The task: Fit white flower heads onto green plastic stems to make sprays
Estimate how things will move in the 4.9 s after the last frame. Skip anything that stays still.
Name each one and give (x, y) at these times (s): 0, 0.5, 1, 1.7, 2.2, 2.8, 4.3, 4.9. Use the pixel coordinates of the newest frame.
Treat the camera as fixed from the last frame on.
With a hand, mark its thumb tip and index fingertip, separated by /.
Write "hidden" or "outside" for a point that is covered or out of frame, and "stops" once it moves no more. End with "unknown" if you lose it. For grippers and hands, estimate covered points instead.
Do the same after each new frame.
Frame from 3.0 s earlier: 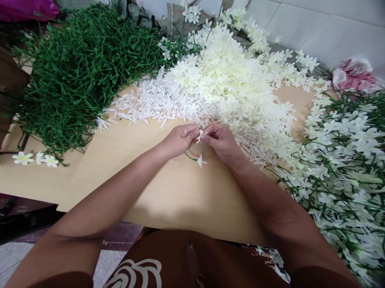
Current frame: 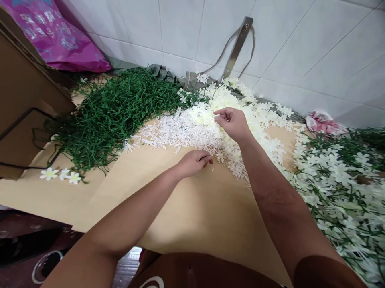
white flower head: hidden hidden (200, 121) (198, 136) (203, 144) (200, 147) stops
left hand: (211, 157)/(211, 165) (212, 158)/(211, 165) (204, 143)/(203, 143) (201, 139)/(195, 137) (202, 140)/(194, 143) (198, 144)/(197, 145) (203, 142)/(197, 143) (203, 142)/(195, 145)
right hand: (213, 118)/(214, 117) (198, 123)/(193, 119) (199, 124)/(198, 121) (197, 137)/(199, 137) (206, 142)/(206, 143) (205, 146)/(206, 145) (199, 146)/(200, 142) (195, 146)/(201, 145)

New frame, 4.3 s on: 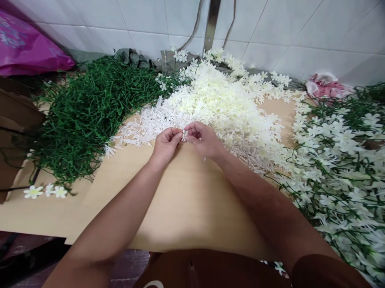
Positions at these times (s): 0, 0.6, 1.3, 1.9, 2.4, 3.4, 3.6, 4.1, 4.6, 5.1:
left hand: (187, 132)/(182, 134) (186, 132)/(179, 137) (181, 109)/(181, 105) (151, 113)/(154, 111) (149, 103)/(146, 100) (156, 99)/(156, 98) (172, 101)/(168, 97) (168, 108)/(168, 106) (147, 99)/(149, 97) (158, 94)/(158, 95)
right hand: (184, 138)/(185, 132) (176, 139)/(185, 136) (185, 135)/(189, 135) stops

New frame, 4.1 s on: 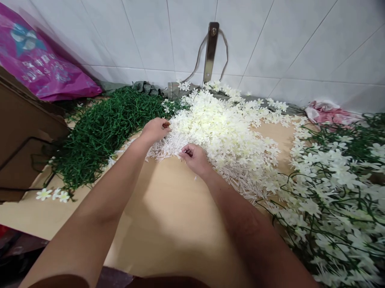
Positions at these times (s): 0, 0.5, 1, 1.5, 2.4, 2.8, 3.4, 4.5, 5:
white flower head: (182, 154) (181, 154) (180, 154) (181, 156) (174, 160) (172, 162) (173, 165) stops
left hand: (168, 129)/(169, 127) (151, 121)/(154, 119) (162, 117)/(162, 117) (113, 84)/(115, 86) (176, 161)/(173, 166) (176, 160)/(170, 166) (176, 163)/(172, 168) (176, 160)/(168, 170) (176, 161)/(168, 171)
right hand: (179, 154)/(182, 154) (179, 154)/(182, 154) (179, 154)/(182, 154) (179, 154)/(182, 154) (173, 161)/(181, 158) (169, 164)/(179, 161) (169, 166)/(179, 165) (172, 166)/(180, 164) (167, 170)/(178, 167)

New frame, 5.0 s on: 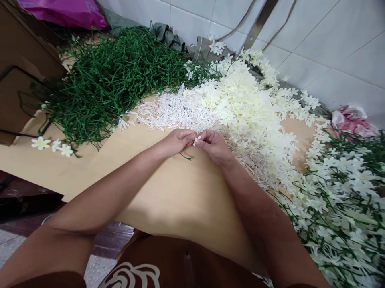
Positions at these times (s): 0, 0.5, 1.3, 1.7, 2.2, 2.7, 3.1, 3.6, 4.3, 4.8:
forked green plastic stem: (183, 153) (183, 154) (187, 147) (190, 141) (190, 150) (191, 167) (188, 160) stops
white flower head: (197, 140) (196, 139) (203, 136) (207, 135) (208, 159) (203, 178) (208, 168) stops
white flower head: hidden hidden hidden hidden hidden hidden hidden hidden (231, 113) (216, 119)
left hand: (199, 136)/(189, 144) (196, 135)/(190, 144) (205, 135)/(194, 142) (198, 137)/(196, 136) (206, 142)/(199, 150) (203, 160)/(197, 166) (192, 130)/(192, 124) (191, 125)/(194, 125) (201, 128)/(202, 125) (205, 117)/(203, 119)
right hand: (194, 143)/(200, 142) (193, 141)/(199, 140) (208, 134)/(207, 136) (204, 135)/(207, 137) (208, 122)/(210, 129) (198, 121)/(197, 123) (199, 121)/(206, 119) (198, 124)/(199, 122) (231, 108)/(235, 112) (215, 117)/(218, 117)

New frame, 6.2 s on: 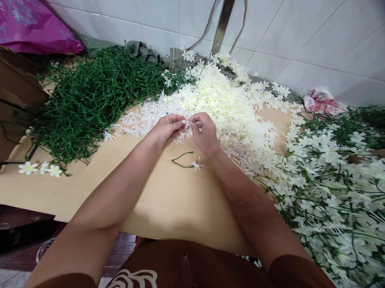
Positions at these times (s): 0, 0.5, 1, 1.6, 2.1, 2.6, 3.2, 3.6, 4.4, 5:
forked green plastic stem: (174, 161) (174, 161) (174, 161) (169, 149) (165, 144) (169, 141) (175, 143) (176, 146) (179, 146) (206, 123)
white flower head: (196, 166) (196, 166) (196, 166) (186, 145) (179, 146) (181, 141) (185, 143) (186, 146) (187, 147) (220, 147)
white flower head: (186, 124) (186, 123) (198, 117) (183, 134) (185, 128) (183, 129) (183, 133) (183, 136) (182, 137) (221, 124)
left hand: (189, 123)/(184, 121) (189, 126)/(183, 122) (196, 139)/(190, 137) (176, 133)/(175, 131) (181, 130)/(172, 134) (185, 130)/(177, 135) (185, 130)/(175, 139) (187, 133)/(176, 142) (181, 135)/(178, 142) (177, 117)/(181, 137)
right hand: (190, 121)/(190, 123) (187, 123)/(188, 124) (193, 119)/(200, 118) (186, 136)/(188, 134) (185, 129)/(189, 129) (185, 130)/(189, 131) (179, 136)/(187, 134) (179, 140)/(187, 137) (176, 140)/(187, 137) (207, 132)/(212, 128)

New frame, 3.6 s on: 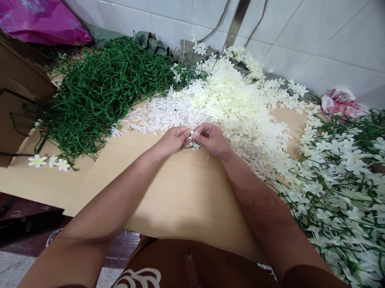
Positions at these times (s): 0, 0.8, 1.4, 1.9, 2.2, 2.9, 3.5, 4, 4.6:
forked green plastic stem: (185, 145) (188, 146) (222, 122) hidden hidden hidden hidden hidden hidden
white flower head: (196, 146) (197, 146) (235, 149) hidden hidden hidden hidden hidden hidden
white flower head: (192, 134) (191, 136) (237, 124) hidden hidden hidden hidden hidden hidden
forked green plastic stem: hidden hidden hidden hidden hidden hidden (174, 70) (190, 141) (193, 167)
left hand: (197, 131)/(185, 141) (190, 133)/(186, 141) (188, 115)/(190, 136) (192, 131)/(193, 141) (192, 131)/(192, 141) (191, 133)/(192, 141) (192, 127)/(193, 130) (186, 117)/(186, 120) (194, 122)/(193, 131)
right hand: (189, 139)/(197, 135) (186, 139)/(196, 136) (221, 132)/(226, 127) unknown

